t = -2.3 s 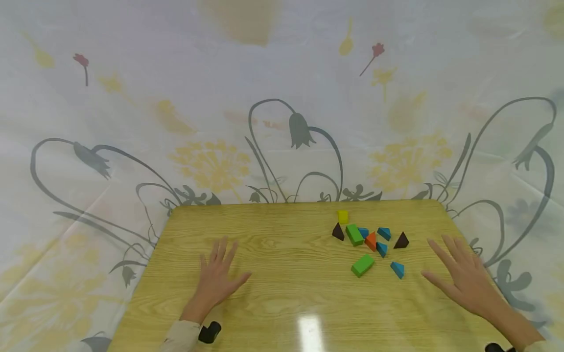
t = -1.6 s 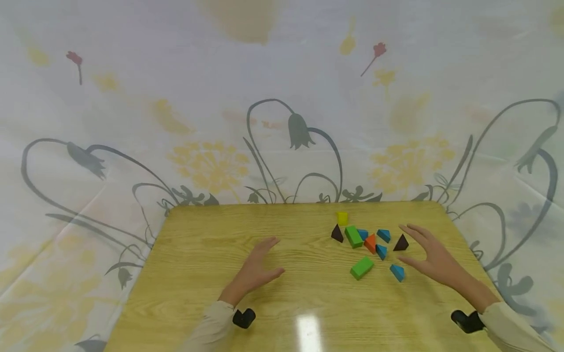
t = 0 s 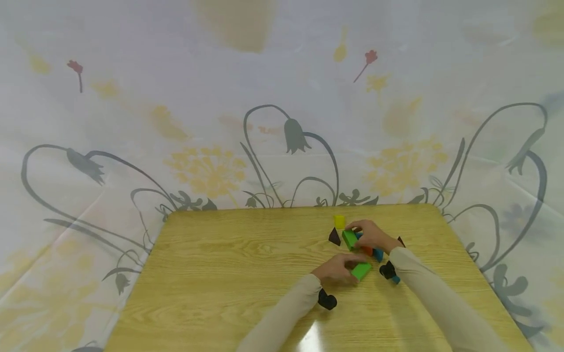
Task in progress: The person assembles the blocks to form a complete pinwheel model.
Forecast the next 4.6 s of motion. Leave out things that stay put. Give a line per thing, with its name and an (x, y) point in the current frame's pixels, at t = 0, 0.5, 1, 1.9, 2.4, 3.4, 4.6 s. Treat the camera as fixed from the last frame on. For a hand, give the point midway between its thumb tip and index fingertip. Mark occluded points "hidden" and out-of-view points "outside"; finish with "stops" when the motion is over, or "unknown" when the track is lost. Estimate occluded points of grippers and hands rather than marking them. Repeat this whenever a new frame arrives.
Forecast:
green rectangular block: (361, 271) (354, 277) (337, 284) (296, 316) (296, 326) (298, 323) (298, 320)
green rectangular block: (350, 240) (350, 240) (350, 240) (350, 240) (352, 239) (333, 250) (301, 288)
left hand: (365, 270) (356, 276) (340, 282) (299, 313) (300, 324) (300, 316) (300, 314)
right hand: (350, 237) (352, 238) (352, 238) (351, 238) (352, 238) (332, 249) (301, 286)

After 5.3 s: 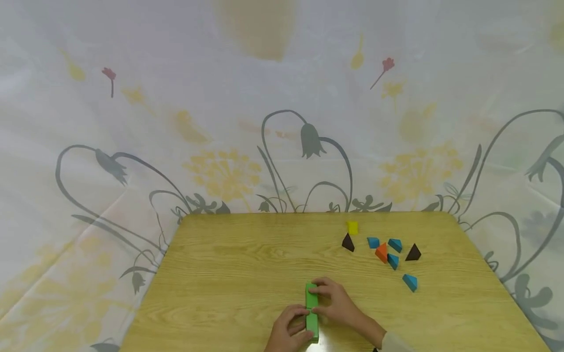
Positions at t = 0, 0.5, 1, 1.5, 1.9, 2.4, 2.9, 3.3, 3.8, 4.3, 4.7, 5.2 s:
blue triangular block: (411, 282) (411, 282) (411, 282) (411, 282) (411, 282) (411, 282) (411, 282) (411, 281) (409, 281) (405, 278) (398, 282) (392, 283)
left hand: (314, 319) (314, 318) (314, 316) (317, 309) stops
right hand: (311, 298) (311, 301) (312, 299) (324, 289) (359, 271) (395, 268) (406, 273) (411, 281) (412, 277) (403, 277) (395, 277) (392, 280)

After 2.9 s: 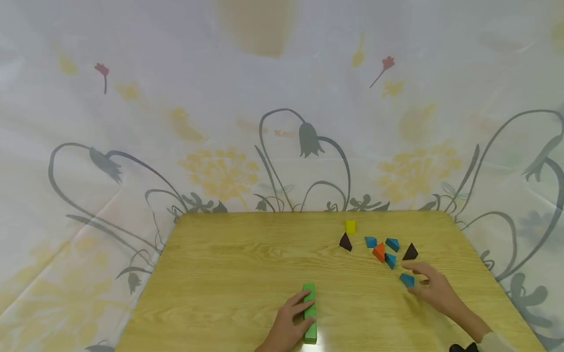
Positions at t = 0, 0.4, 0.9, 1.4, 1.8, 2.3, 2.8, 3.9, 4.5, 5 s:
blue triangular block: (408, 281) (408, 281) (406, 281) (402, 277) (395, 282) (390, 283) (386, 285) (363, 278) (350, 276) (340, 275)
right hand: (404, 273) (408, 280) (409, 277) (400, 276) (392, 276) (390, 279) (387, 281) (364, 273) (351, 271) (341, 271)

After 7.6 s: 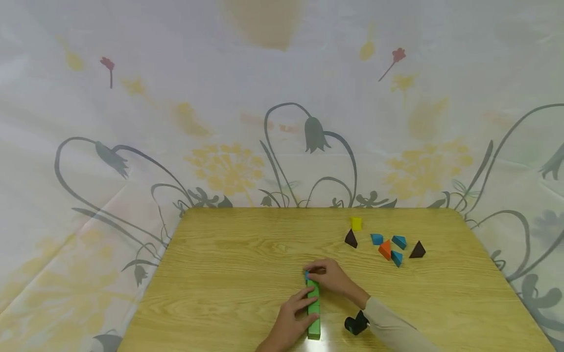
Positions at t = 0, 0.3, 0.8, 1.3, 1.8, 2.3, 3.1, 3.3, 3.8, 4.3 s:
right hand: (308, 270) (310, 271) (309, 271) (313, 272) (334, 260) (358, 250) (382, 246) (384, 245) (386, 246) (379, 248)

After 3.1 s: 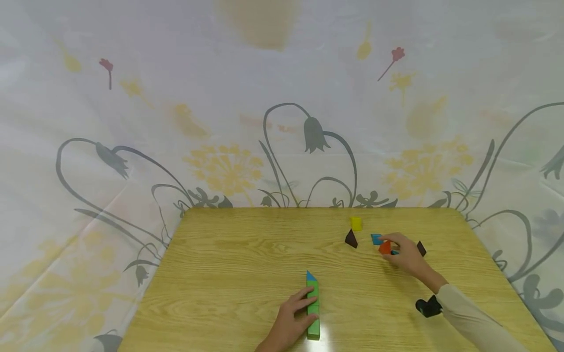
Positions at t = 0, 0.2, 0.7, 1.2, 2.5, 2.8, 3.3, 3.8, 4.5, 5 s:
orange triangular block: (385, 248) (385, 248) (384, 247) (382, 246) (362, 242) (358, 245) (347, 253) (341, 258) (331, 265) (325, 270)
right hand: (382, 246) (384, 245) (387, 246) (380, 248) (361, 242) (357, 244) (349, 252) (343, 258) unknown

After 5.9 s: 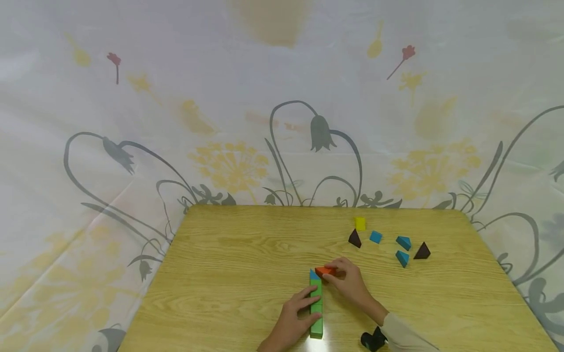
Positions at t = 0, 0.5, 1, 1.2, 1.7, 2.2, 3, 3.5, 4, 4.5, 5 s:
right hand: (325, 270) (322, 270) (319, 270) (319, 271) (317, 270) (319, 268) (353, 253) (378, 250) (396, 253) (401, 257) (399, 259)

